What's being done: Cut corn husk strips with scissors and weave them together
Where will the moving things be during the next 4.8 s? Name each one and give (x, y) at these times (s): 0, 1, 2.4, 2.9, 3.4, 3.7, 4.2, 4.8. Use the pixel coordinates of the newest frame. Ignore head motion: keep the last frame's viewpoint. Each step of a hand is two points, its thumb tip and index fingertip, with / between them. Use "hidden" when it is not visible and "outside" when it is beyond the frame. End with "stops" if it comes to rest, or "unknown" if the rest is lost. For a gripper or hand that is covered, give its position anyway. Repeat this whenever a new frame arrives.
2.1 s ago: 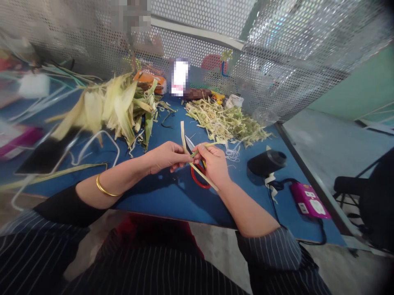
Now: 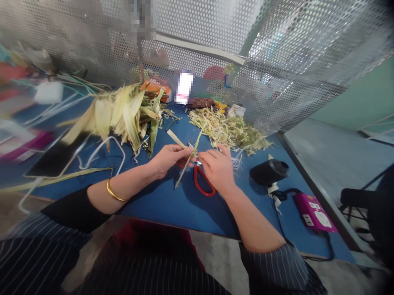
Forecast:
woven corn husk strips: (193, 152) (193, 151) (196, 170) (189, 155) (183, 151) (190, 155) (194, 157) (188, 148)
left hand: (195, 149)/(196, 153) (193, 150)/(190, 151) (208, 183)/(201, 190) (195, 150)/(197, 155) (188, 144)/(192, 146) (195, 152)/(198, 155) (199, 154)/(202, 154) (195, 150)/(191, 146)
right hand: (202, 157)/(198, 157) (199, 160)/(200, 156) (195, 163)/(195, 164) (194, 166)/(192, 167) (192, 167)/(189, 166) (182, 173)/(177, 171) (202, 155)/(204, 160) (202, 159)/(196, 158)

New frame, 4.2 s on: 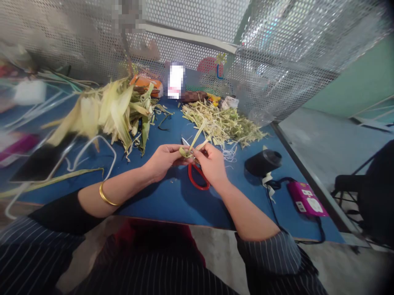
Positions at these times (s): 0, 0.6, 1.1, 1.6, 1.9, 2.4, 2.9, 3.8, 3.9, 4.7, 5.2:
woven corn husk strips: (187, 152) (180, 144) (189, 156) (187, 151) (185, 147) (188, 149) (189, 152) (194, 168) (194, 166) (187, 156) (190, 155)
left hand: (191, 149)/(195, 149) (187, 145)/(183, 141) (191, 162)/(193, 160) (191, 155)/(188, 151) (188, 150)/(180, 146) (188, 152)/(182, 148) (190, 156)/(186, 153) (193, 174)/(194, 176) (193, 174)/(194, 175) (194, 156)/(189, 162) (195, 160)/(187, 166)
right hand: (194, 150)/(197, 154) (195, 154)/(188, 153) (195, 152)/(193, 154) (193, 152)/(196, 151) (196, 156)/(194, 152) (198, 148)/(197, 152) (192, 154)/(193, 161) (204, 144)/(203, 154) (206, 143)/(204, 151) (201, 143)/(199, 148) (201, 144)/(198, 149)

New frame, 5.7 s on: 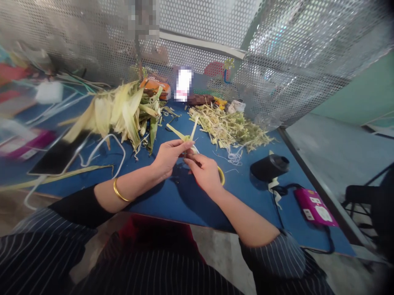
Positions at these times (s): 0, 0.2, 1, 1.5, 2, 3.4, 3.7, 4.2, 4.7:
woven corn husk strips: (188, 141) (190, 143) (189, 143) (191, 144) (193, 149) (198, 166) (198, 165) (193, 158) (194, 143)
left hand: (194, 143)/(191, 150) (197, 145)/(195, 153) (193, 146)/(192, 144) (193, 146)/(192, 149) (196, 154)/(191, 158) (203, 172)/(186, 175) (204, 170)/(195, 178) (198, 158)/(197, 164) (196, 149)/(198, 145)
right hand: (185, 159)/(183, 159) (185, 157)/(186, 162) (180, 167)/(183, 175) (197, 156)/(201, 151) (193, 161)/(195, 169) (199, 155)/(201, 161) (203, 151)/(201, 155) (204, 152)/(204, 157) (191, 159)/(190, 160)

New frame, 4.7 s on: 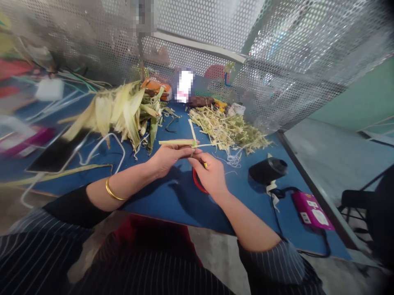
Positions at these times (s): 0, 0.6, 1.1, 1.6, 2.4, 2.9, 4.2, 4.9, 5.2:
woven corn husk strips: (194, 144) (193, 148) (192, 144) (193, 152) (191, 155) (194, 162) (190, 158) (190, 149) (190, 147)
left hand: (197, 150)/(198, 146) (196, 150)/(196, 144) (194, 147)/(197, 145) (197, 154)/(196, 155) (195, 146)/(194, 157) (201, 165)/(197, 168) (196, 156)/(193, 164) (196, 152)/(195, 155) (195, 150)/(195, 153)
right hand: (191, 160)/(190, 161) (191, 165)/(191, 172) (192, 163)/(195, 171) (195, 159)/(197, 169) (205, 149)/(204, 154) (204, 151)/(204, 153) (200, 157)/(199, 162) (200, 156)/(198, 159) (208, 153)/(203, 149)

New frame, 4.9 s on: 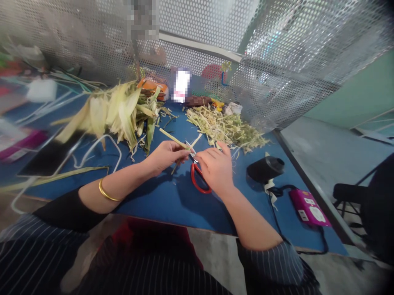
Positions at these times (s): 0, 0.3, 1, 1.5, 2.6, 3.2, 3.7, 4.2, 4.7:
woven corn husk strips: (188, 149) (188, 147) (190, 148) (192, 142) (186, 144) (187, 148) (192, 161) (195, 170) (192, 164)
left hand: (193, 153)/(193, 155) (193, 150)/(192, 153) (194, 153)/(195, 151) (188, 156)/(196, 141) (189, 144)/(189, 146) (190, 149)/(190, 147) (197, 161)/(196, 161) (197, 176)/(195, 181) (196, 160)/(191, 170)
right hand: (198, 156)/(196, 159) (205, 153)/(200, 149) (187, 165)/(190, 175) (193, 157)/(191, 164) (190, 163)/(187, 170) (201, 150)/(197, 156) (205, 147)/(202, 150) (191, 160)/(193, 165) (206, 154)/(203, 155)

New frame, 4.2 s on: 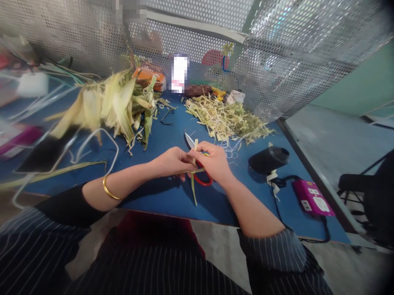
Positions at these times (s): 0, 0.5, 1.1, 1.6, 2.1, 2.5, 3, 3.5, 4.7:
woven corn husk strips: (194, 162) (191, 156) (187, 144) (187, 142) (191, 149) (192, 149) (187, 141) (190, 149) (188, 146)
left hand: (196, 169)/(195, 174) (195, 153)/(190, 162) (189, 145)/(193, 144) (192, 145)/(194, 142) (196, 149)/(197, 146) (196, 152)/(198, 146) (190, 142)/(189, 140) (194, 153)/(196, 154) (194, 148)/(192, 145)
right hand: (190, 152)/(192, 158) (205, 145)/(202, 146) (194, 152)/(192, 154) (190, 154)/(185, 151) (198, 146)/(198, 150) (197, 145)/(198, 151) (197, 149)/(191, 146) (196, 147)/(194, 150) (198, 146)/(197, 144)

